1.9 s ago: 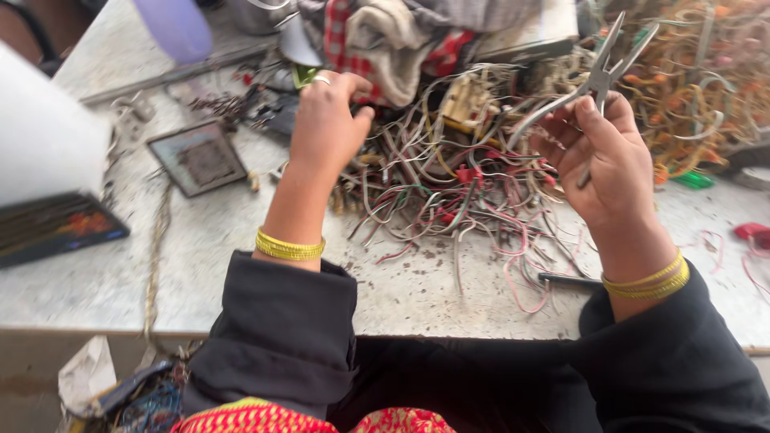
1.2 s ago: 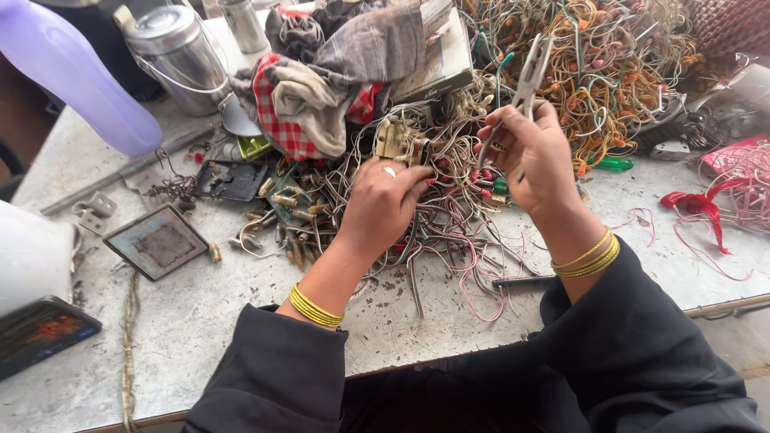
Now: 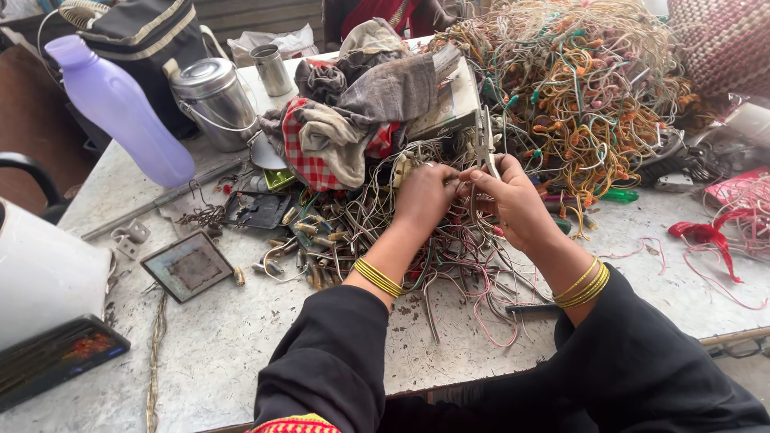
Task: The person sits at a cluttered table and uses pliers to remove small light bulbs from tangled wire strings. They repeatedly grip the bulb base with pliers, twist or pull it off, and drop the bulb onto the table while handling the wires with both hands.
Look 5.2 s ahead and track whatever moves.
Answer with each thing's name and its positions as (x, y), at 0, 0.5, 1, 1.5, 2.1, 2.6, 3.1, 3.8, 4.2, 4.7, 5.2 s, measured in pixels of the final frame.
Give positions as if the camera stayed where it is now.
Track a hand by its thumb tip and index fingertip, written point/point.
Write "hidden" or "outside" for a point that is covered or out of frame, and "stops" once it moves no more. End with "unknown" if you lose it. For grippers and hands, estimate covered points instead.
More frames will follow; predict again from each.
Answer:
metal needle-nose pliers: (487, 154) (494, 152) (489, 153) (464, 172) (450, 199) (443, 204) (449, 196) (470, 172) (461, 178) (442, 202) (443, 202)
short wire with yellowish bulb: hidden (443, 157) (440, 170) (437, 181) (408, 161) (420, 175) (433, 191) (444, 175) (407, 153) (415, 158) (427, 176)
left hand: (457, 183)/(457, 177) (445, 153)/(444, 142) (477, 169)/(481, 156) (448, 185)/(430, 167) (413, 162)/(414, 160) (425, 179)/(422, 170) (440, 195)/(435, 183) (451, 179)/(445, 170) (414, 158)/(415, 152) (407, 167)/(405, 157) (424, 179)/(420, 171)
right hand: (478, 170)/(481, 166) (482, 179)/(483, 171) (480, 183)/(491, 172) (471, 211)/(461, 187) (466, 233)/(447, 209) (457, 228)/(443, 212) (466, 220)/(449, 206) (491, 184)/(500, 211) (470, 201)/(463, 215) (457, 213)/(436, 223) (459, 211)/(435, 218)

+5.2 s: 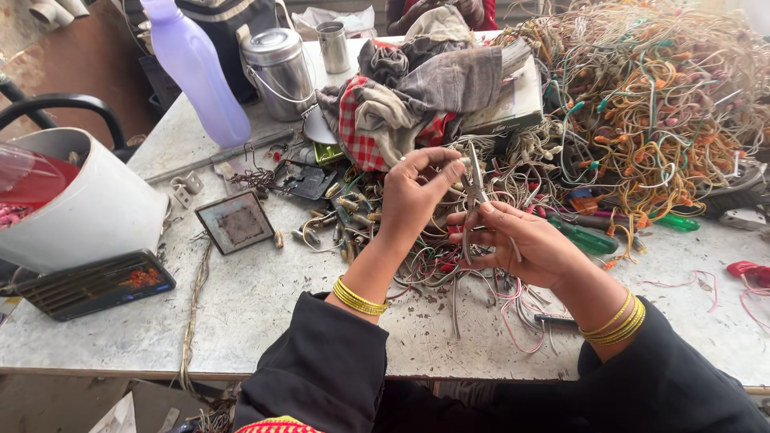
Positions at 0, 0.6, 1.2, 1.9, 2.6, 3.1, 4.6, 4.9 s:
metal needle-nose pliers: (475, 192) (484, 181) (480, 186) (487, 188) (491, 178) (531, 155) (510, 167) (502, 175)
short wire with yellowish bulb: (463, 162) (468, 167) (465, 168) (477, 174) (475, 172) hidden hidden hidden
grey wire with green-tipped bulb: hidden hidden hidden hidden hidden hidden (489, 167) (471, 197)
left hand: (459, 165)/(457, 157) (468, 177)/(462, 166) (468, 176)/(462, 163) (470, 184)/(470, 171) (461, 179)/(463, 165) (375, 148)/(369, 136) (467, 173)/(483, 166) (464, 176)/(476, 142)
right hand: (490, 204)/(464, 208) (498, 190)/(497, 219) (494, 197)/(469, 201) (493, 200)/(466, 205) (509, 188)/(507, 227) (553, 171)/(549, 202) (526, 178)/(513, 208) (525, 192)/(515, 225)

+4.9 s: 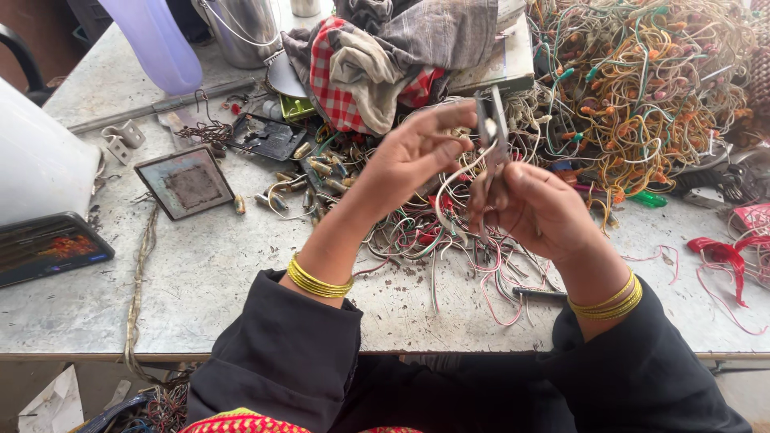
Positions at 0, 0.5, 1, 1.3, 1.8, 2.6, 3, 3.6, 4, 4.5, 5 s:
metal needle-nose pliers: (497, 147) (473, 167) (466, 168) (477, 160) (485, 155) (481, 153) (486, 146) (471, 162) (555, 102) (536, 115) (512, 120)
grey wire with green-tipped bulb: (463, 170) (469, 106) (486, 101) (508, 129) (523, 131) hidden hidden hidden hidden hidden hidden
left hand: (459, 146)/(474, 108) (400, 102)/(402, 85) (433, 122)/(430, 106) (451, 140)/(447, 126) (466, 156)/(464, 142) (458, 154)/(462, 139) (453, 148)/(459, 136) (354, 109)/(360, 104) (336, 132)/(334, 126) (376, 136)/(373, 131) (423, 157)/(421, 139)
right hand: (520, 166)/(507, 201) (492, 172)/(454, 185) (469, 181)/(442, 179) (480, 173)/(455, 171) (480, 171)/(463, 183) (488, 170)/(476, 198) (504, 160)/(504, 202) (483, 178)/(464, 199) (538, 133)/(531, 129) (519, 146)/(514, 137) (498, 163)/(492, 151)

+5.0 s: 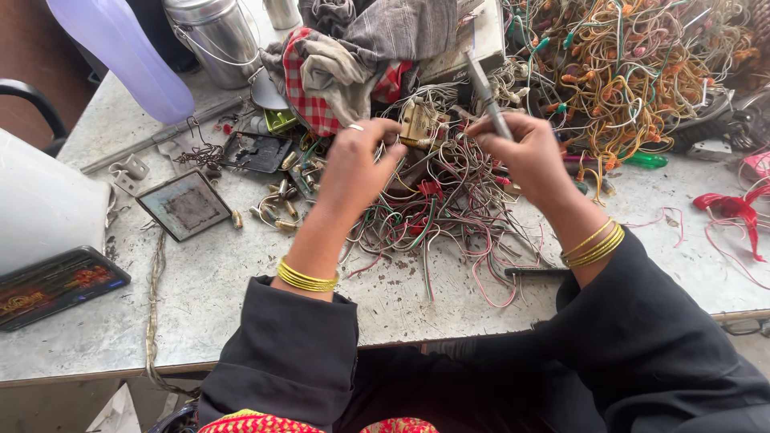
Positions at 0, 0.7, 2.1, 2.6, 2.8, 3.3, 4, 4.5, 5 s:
metal needle-nose pliers: (488, 99) (552, 65) (550, 76) (537, 78) (520, 102) (492, 115) (516, 87) (471, 130) (479, 122)
left hand: (402, 149)/(398, 131) (452, 188)/(447, 172) (418, 152)/(427, 133) (413, 150)/(416, 130) (434, 161)/(438, 141) (459, 191)/(472, 156) (445, 182)/(442, 160) (463, 170)/(448, 140) (429, 147)/(438, 137)
right hand: (481, 144)/(474, 133) (531, 123)/(521, 100) (535, 117)/(530, 110) (531, 122)/(525, 107) (521, 129)/(511, 116) (501, 141)/(502, 127) (517, 110)/(522, 101) (482, 144)/(475, 143) (464, 154)/(461, 134)

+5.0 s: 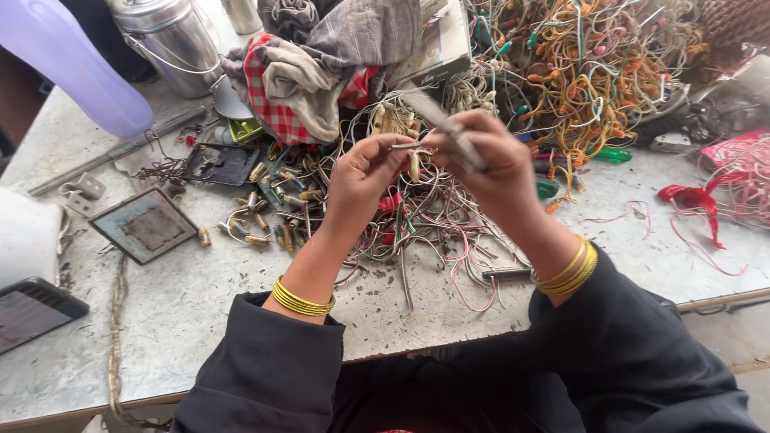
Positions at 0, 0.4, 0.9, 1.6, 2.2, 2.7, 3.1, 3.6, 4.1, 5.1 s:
metal needle-nose pliers: (449, 129) (430, 133) (439, 125) (442, 114) (395, 144) (412, 139) (415, 140) (418, 140) (423, 136) (431, 136)
grey cable with beige bulb end: (423, 147) (416, 149) (424, 143) (425, 142) (380, 63) (433, 86) (446, 128) (452, 172) (461, 175) (379, 140)
thin white wire with pink tip: (401, 147) (344, 170) hidden hidden hidden hidden hidden hidden hidden hidden
left hand: (400, 154)/(409, 144) (395, 148)/(406, 140) (396, 146)/(366, 99) (387, 156)/(394, 136) (324, 115)/(325, 103) (358, 124)/(363, 110) (359, 128)/(363, 109) (370, 139)/(376, 123) (389, 153)/(389, 134) (402, 150)/(401, 127)
right hand: (435, 161)/(431, 141) (427, 165)/(425, 145) (437, 154)/(437, 141) (434, 148)/(433, 131) (410, 191)/(412, 162) (421, 187)/(415, 154) (424, 186)/(416, 157) (424, 182)/(419, 152) (441, 174)/(426, 151) (440, 172)/(442, 165)

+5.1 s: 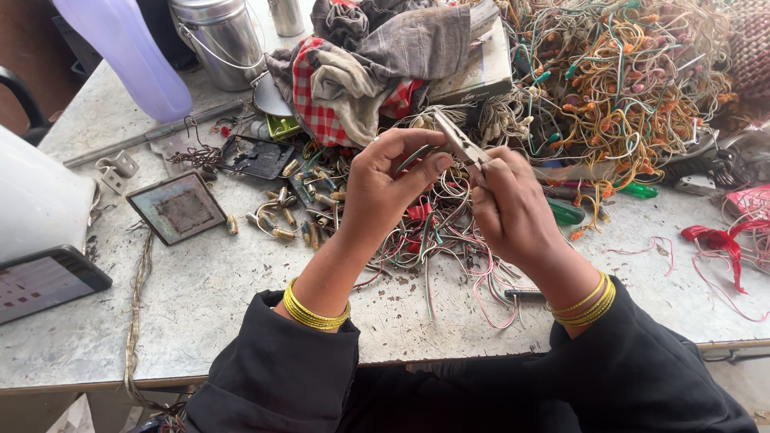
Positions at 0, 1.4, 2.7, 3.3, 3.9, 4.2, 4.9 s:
metal needle-nose pliers: (470, 153) (466, 149) (463, 154) (459, 159) (463, 155) (468, 148) (444, 175)
grey cable with beige bulb end: (421, 152) (509, 127) (479, 134) (484, 138) (478, 136) hidden hidden
left hand: (443, 163)/(443, 142) (441, 155)/(441, 143) (438, 155)/(444, 151) (446, 167)/(441, 158) (448, 165)/(444, 156) (423, 140)/(430, 129) (410, 139)/(414, 130)
right hand: (475, 189)/(478, 182) (477, 166)/(464, 174) (475, 171)/(465, 193) (458, 186)/(445, 182) (469, 172)/(463, 200) (481, 156)/(470, 187) (464, 183)/(436, 191)

